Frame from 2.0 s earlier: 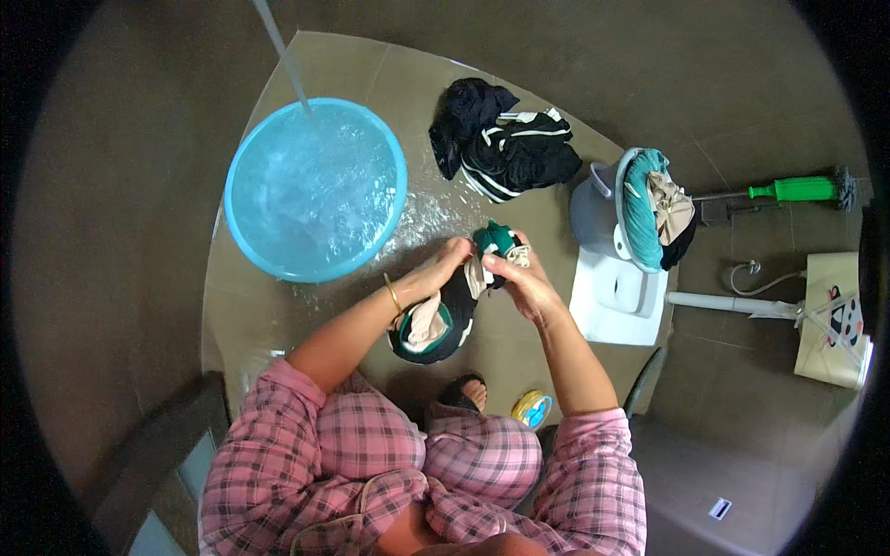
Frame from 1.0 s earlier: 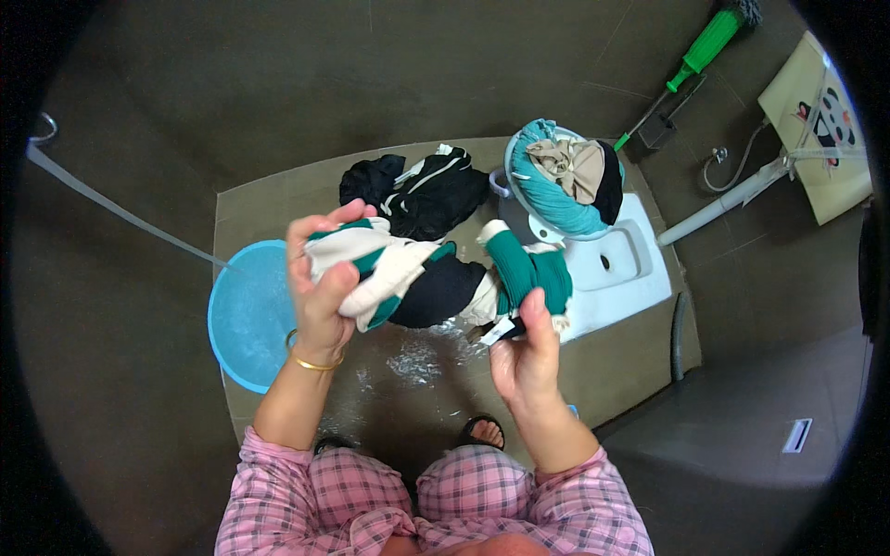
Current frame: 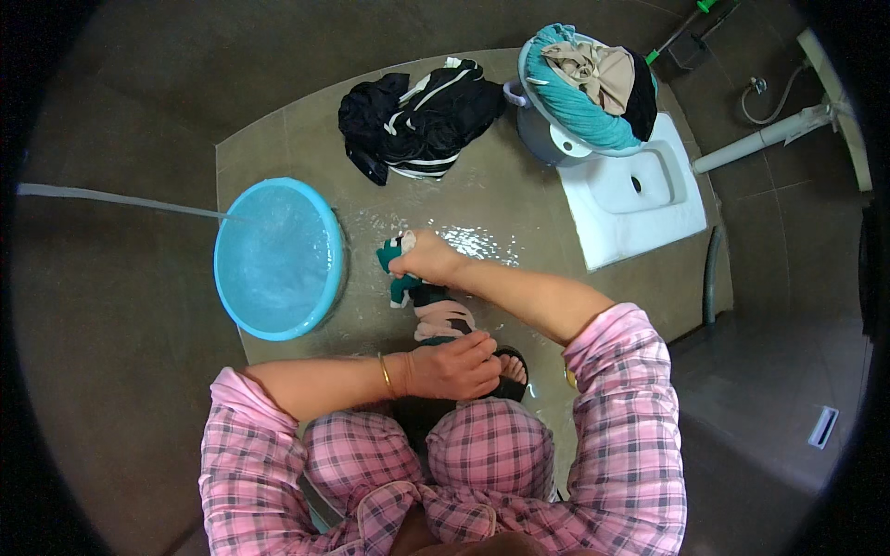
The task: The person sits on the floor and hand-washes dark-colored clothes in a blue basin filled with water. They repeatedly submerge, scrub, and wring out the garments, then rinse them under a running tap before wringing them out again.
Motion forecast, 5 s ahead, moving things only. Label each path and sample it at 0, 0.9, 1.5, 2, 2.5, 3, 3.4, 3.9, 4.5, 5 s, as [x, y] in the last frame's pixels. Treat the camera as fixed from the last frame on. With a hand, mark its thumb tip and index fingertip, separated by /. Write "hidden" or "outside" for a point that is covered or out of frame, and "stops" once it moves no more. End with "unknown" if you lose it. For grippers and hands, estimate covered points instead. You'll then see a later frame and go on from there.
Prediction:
green, cream and black garment: [432, 304] [582, 115] [628, 72] [621, 50] [635, 81] [642, 79] [631, 54] [617, 47] [610, 68] [610, 68]
plain black garment: [367, 120] [367, 120] [367, 120] [367, 120] [367, 120] [367, 120] [367, 120] [367, 120] [390, 114] [366, 150]
beige garment: [594, 74] [594, 74] [594, 74] [594, 74] [594, 74] [568, 59] [581, 35] [564, 49] [573, 69] [573, 69]
left hand: [483, 378]/[481, 372] [333, 218]/[459, 253] [296, 321]/outside [461, 281]/[601, 486] [608, 104]/[568, 40] [559, 53]/[545, 41] [596, 75]/[572, 38] [580, 82]/[576, 76] [267, 327]/[278, 337] [189, 495]/[199, 487]
right hand: [393, 271]/[399, 267] [640, 85]/[623, 88] [640, 112]/[651, 108] [616, 91]/[639, 65] [667, 70]/[664, 56] [684, 85]/[679, 67] [599, 79]/[609, 45] [584, 68]/[579, 59] [402, 124]/[401, 106] [372, 189]/[364, 173]

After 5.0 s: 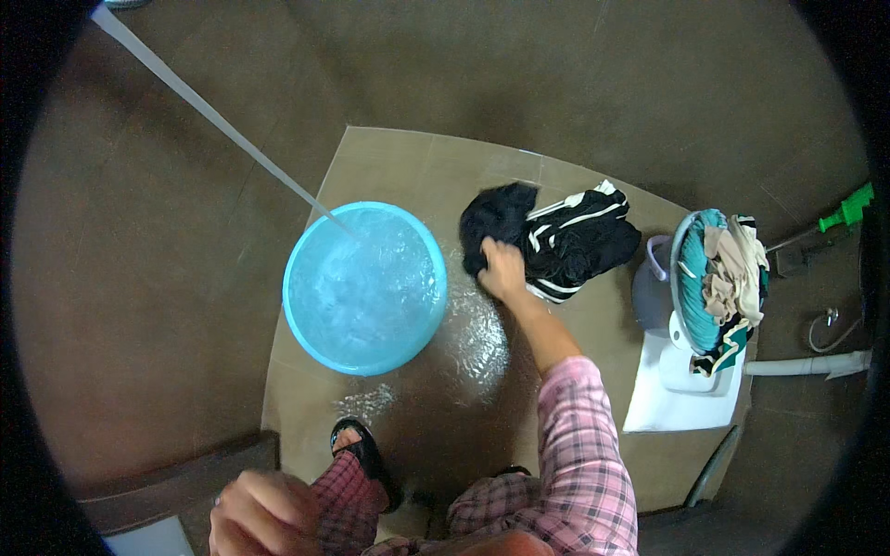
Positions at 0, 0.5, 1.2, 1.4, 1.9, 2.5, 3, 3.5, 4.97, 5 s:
plain black garment: [494, 222] [529, 375] [379, 286] [353, 301] [358, 291] [373, 292] [402, 289] [373, 293] [482, 289] [490, 290]
black garment with white stripes: [578, 240] [578, 240] [578, 240] [578, 240] [578, 240] [573, 238] [538, 259] stops
left hand: outside [492, 400]/[512, 347] [314, 295]/[307, 260] [297, 347]/[262, 293] [407, 327]/[366, 277] [395, 329]/[397, 321] [416, 333]/[420, 318] [372, 323]/[375, 308] [407, 337]/[400, 320] [412, 338]/[404, 325]
right hand: [487, 269]/[489, 251] [573, 397]/[571, 343] [439, 331]/[455, 284] [411, 345]/[399, 306] [490, 302]/[489, 276] [552, 266]/[589, 253] [427, 242]/[428, 208] [376, 344]/[394, 318] [539, 242]/[519, 248] [546, 244]/[523, 250]

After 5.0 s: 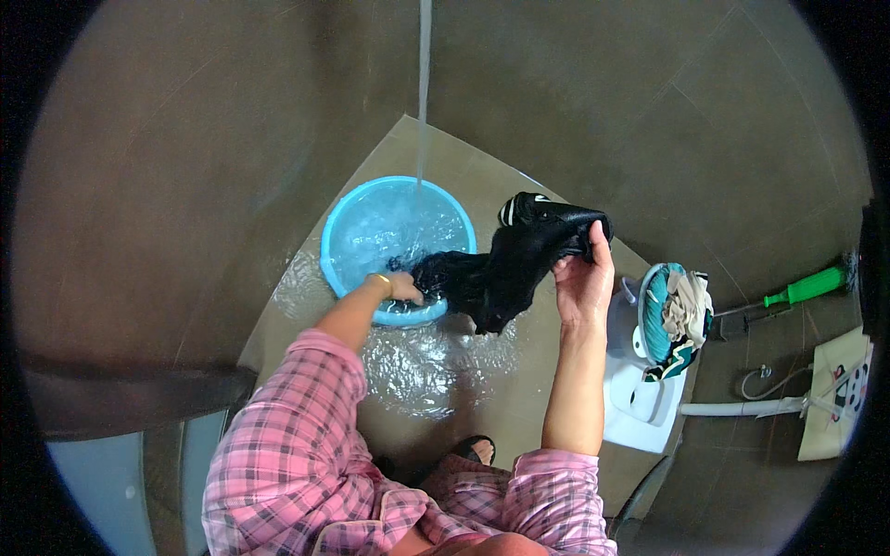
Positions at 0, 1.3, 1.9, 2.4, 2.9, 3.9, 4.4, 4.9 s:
plain black garment: [506, 272] [465, 225] [437, 256] [399, 241] [383, 258] [375, 271] [355, 136] [360, 182]
left hand: [421, 303]/[409, 293] [376, 253]/[401, 201] [440, 221]/[451, 200] [400, 199]/[402, 180] [345, 255]/[341, 223] [345, 282]/[337, 274] outside [250, 111]/[258, 99]
right hand: [600, 224]/[584, 226] [574, 189]/[539, 172] [469, 207]/[494, 192] [421, 263]/[426, 239] [426, 285]/[440, 270] [395, 308]/[408, 308] [378, 177]/[367, 178] [424, 210]/[428, 213]

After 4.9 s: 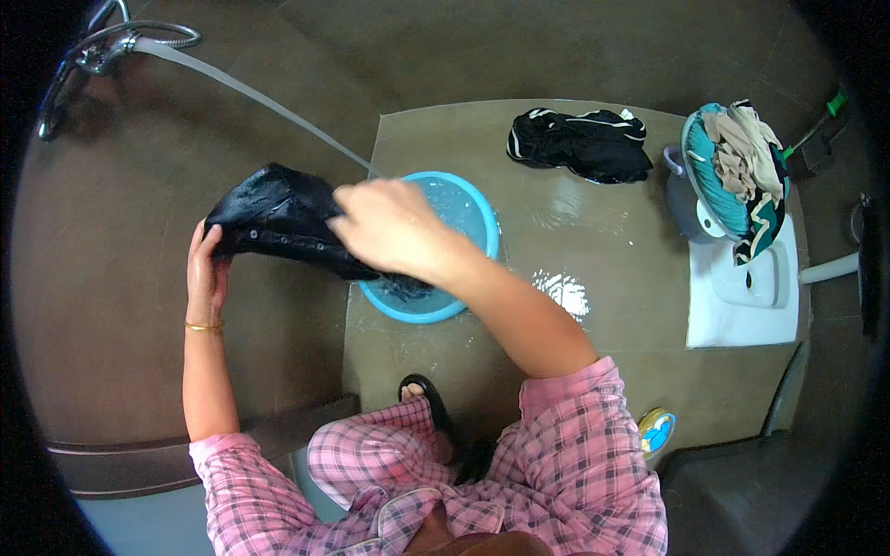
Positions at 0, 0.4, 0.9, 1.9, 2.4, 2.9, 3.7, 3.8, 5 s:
plain black garment: [303, 225] [362, 258] [431, 296] [430, 274] [452, 285] [416, 272] [425, 276] [406, 275] [414, 270]
left hand: [215, 227]/[219, 214] [272, 196]/[272, 180] [431, 251]/[432, 233] [410, 203]/[418, 209] [432, 218]/[432, 210] [459, 201]/[462, 219] [460, 217]/[459, 206] [494, 248]/[488, 246] [491, 231]/[487, 238]
right hand: [336, 224]/[354, 219] [344, 199]/[356, 201] [450, 256]/[444, 226] [449, 197]/[447, 203] [477, 229]/[474, 230] [470, 204]/[453, 215] [476, 201]/[456, 211] [461, 197]/[440, 203] [470, 203]/[448, 209]

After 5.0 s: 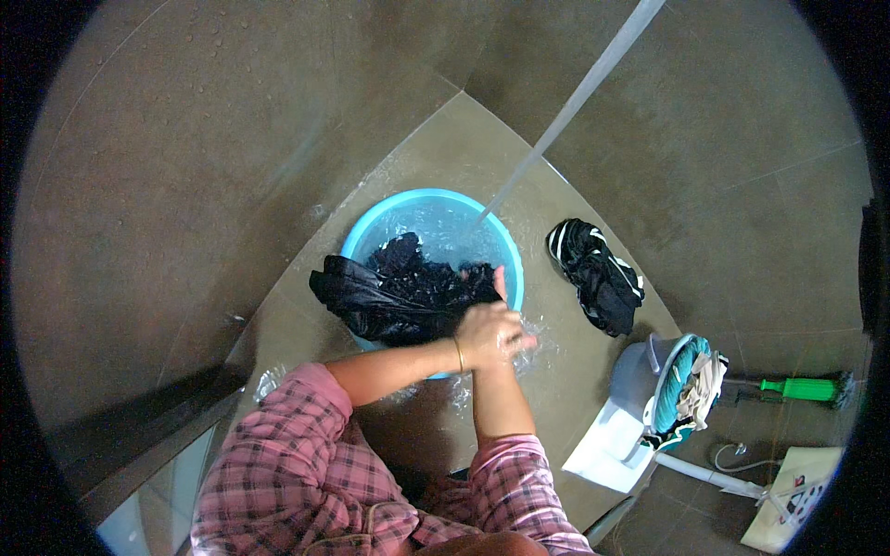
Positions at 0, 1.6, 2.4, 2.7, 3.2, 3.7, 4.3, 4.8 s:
plain black garment: [405, 296] [416, 318] [428, 303] [417, 324] [442, 294] [526, 302] [548, 277] [525, 292]
left hand: [526, 333]/[511, 329] [448, 282]/[448, 262] [472, 241]/[471, 241] [463, 296]/[456, 270] [480, 240]/[460, 219] [586, 260]/[571, 235] [469, 336]/[485, 268] [404, 277]/[408, 237]
right hand: [507, 274]/[480, 259] [460, 298]/[465, 286] [502, 263]/[494, 261] [463, 311]/[471, 299] [532, 260]/[536, 262] [641, 288]/[651, 234] [669, 326]/[663, 295] [662, 302]/[658, 287]

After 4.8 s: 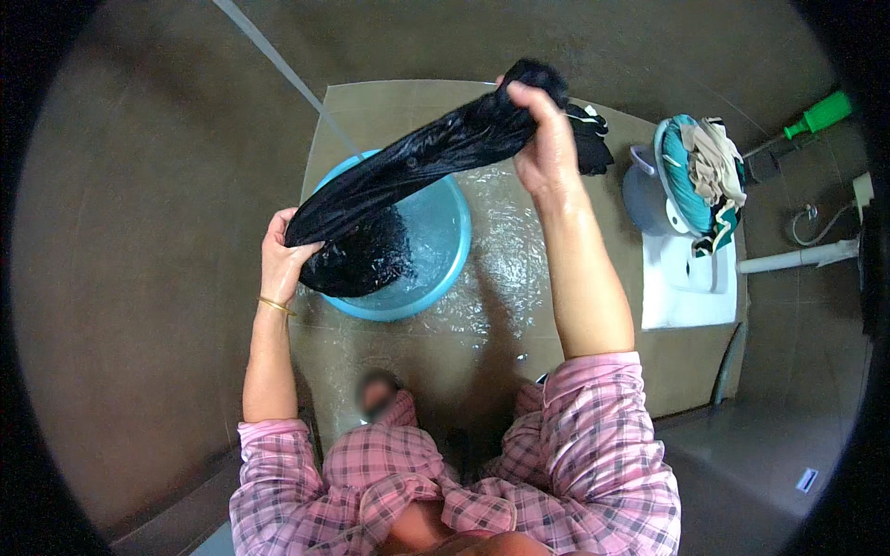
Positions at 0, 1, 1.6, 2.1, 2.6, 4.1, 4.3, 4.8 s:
plain black garment: [396, 181] [377, 250] [404, 173] [394, 234] [383, 238] [386, 242] [403, 242] [389, 249]
left hand: [324, 241]/[309, 214] [392, 284]/[391, 239] [424, 220]/[404, 180] [481, 272]/[468, 237] [384, 165]/[377, 166] [388, 179]/[383, 179] [405, 222]/[383, 211] [387, 201]/[379, 189]
right hand: [517, 89]/[512, 82] [426, 250]/[420, 236] [437, 69]/[418, 78] [425, 141]/[403, 147] [404, 168]/[397, 175] [402, 178]/[412, 169] [422, 223]/[409, 188] [429, 220]/[428, 206]

